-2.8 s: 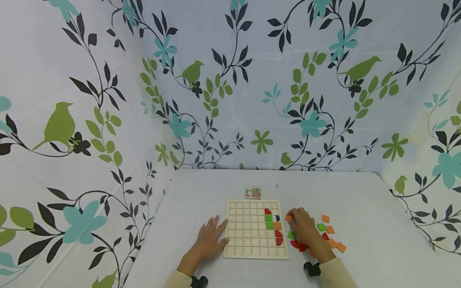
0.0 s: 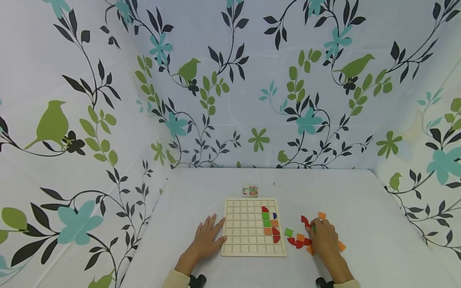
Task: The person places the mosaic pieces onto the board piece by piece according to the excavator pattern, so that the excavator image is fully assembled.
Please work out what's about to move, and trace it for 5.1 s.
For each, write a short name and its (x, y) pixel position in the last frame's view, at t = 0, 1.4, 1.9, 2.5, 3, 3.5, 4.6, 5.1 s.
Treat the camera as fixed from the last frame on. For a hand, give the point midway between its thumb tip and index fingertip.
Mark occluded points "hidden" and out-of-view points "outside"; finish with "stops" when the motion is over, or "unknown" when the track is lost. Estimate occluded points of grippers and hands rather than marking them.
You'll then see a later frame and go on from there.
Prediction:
green square tile: (314, 229) (307, 225) (283, 231) (269, 237) stops
orange square tile: (322, 215) (322, 215) (322, 215) (322, 215) (322, 215) (322, 215) (312, 208) (302, 205)
right hand: (305, 228) (300, 224) (276, 231) (263, 240) (263, 242) (291, 223) (308, 206) (298, 204)

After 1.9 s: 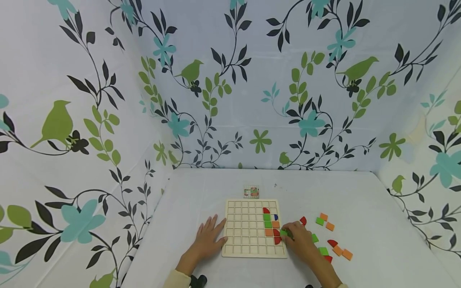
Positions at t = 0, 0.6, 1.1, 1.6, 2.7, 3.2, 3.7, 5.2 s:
green square tile: (284, 233) (270, 238) stops
orange square tile: (323, 217) (323, 217) (323, 217) (323, 217) (314, 210) (303, 206) (289, 205) (259, 211)
right hand: (277, 232) (264, 241) (264, 243) (292, 225) (310, 208) (299, 206) (285, 204) (256, 211)

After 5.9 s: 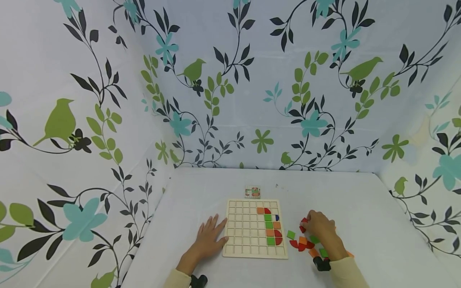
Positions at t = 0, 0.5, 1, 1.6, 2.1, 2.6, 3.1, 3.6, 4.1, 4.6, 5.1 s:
red quarter-circle tile: (305, 220) (302, 214) (298, 216) (292, 211) (285, 210) (282, 206) (261, 215) stops
right hand: (300, 222) (296, 217) (292, 217) (288, 212) (281, 210) (276, 206) (257, 216) stops

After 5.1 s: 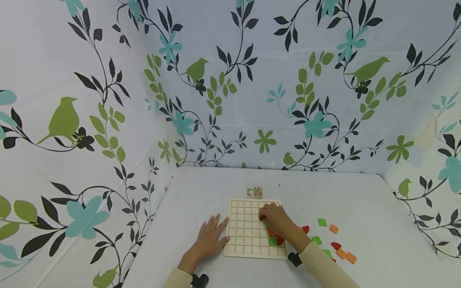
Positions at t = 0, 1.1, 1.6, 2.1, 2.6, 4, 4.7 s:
green square tile: (322, 222) (312, 218) (311, 214) (309, 212) (295, 214) (263, 224) (263, 225)
right hand: (257, 219) (307, 216) (304, 213) (302, 212) (287, 214) (258, 226) (276, 221)

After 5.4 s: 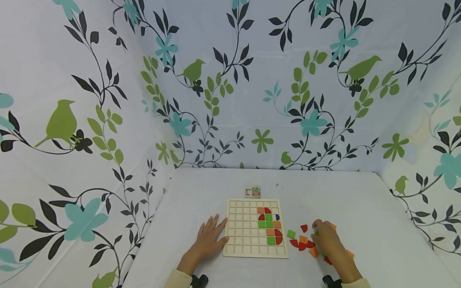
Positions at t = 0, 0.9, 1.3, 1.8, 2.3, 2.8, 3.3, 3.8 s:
green square tile: (316, 234) (310, 220) (300, 215) (269, 218) (262, 231) stops
right hand: (307, 232) (304, 219) (293, 214) (263, 225) (257, 234) (260, 233) (297, 240) (301, 236)

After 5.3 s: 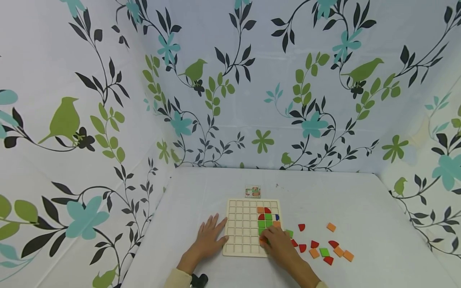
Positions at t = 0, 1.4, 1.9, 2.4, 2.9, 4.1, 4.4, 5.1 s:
red quarter-circle tile: (302, 227) (304, 225) (304, 219) (301, 219) (291, 208) (252, 208) stops
right hand: (256, 242) (297, 225) (296, 222) (296, 219) (287, 209) (248, 210) (250, 210) (265, 211)

